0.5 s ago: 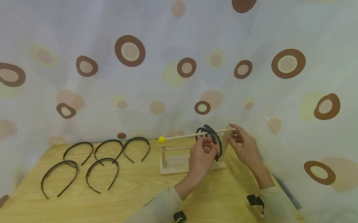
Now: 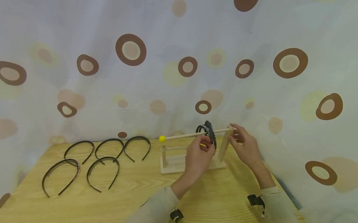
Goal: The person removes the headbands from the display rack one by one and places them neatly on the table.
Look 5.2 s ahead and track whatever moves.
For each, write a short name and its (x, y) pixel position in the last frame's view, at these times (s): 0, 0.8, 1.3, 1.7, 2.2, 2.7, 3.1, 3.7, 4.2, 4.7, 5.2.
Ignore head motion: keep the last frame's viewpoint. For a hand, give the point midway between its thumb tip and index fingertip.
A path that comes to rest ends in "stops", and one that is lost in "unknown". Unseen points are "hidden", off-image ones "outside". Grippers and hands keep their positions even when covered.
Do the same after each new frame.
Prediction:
black toothed headband: (210, 135) (215, 130) (213, 124) (210, 115) (211, 112) (214, 116) (184, 125) (146, 152) (134, 170) (130, 175) (133, 180)
left hand: (215, 142) (212, 135) (205, 129) (203, 122) (202, 118) (196, 116) (169, 124) (137, 147) (126, 163) (123, 166) (125, 166)

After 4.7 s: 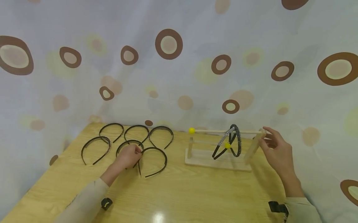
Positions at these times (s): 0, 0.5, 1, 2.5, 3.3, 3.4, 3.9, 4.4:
black headband with silver decoration: (225, 141) (225, 141) (225, 141) (226, 131) (216, 126) (216, 124) (208, 117) (196, 123)
left hand: (147, 152) (149, 152) (186, 150) (229, 138) (213, 133) (211, 131) (202, 122) (190, 122)
right hand: (262, 132) (263, 134) (263, 134) (264, 134) (266, 134) (268, 134) (279, 134) (288, 135)

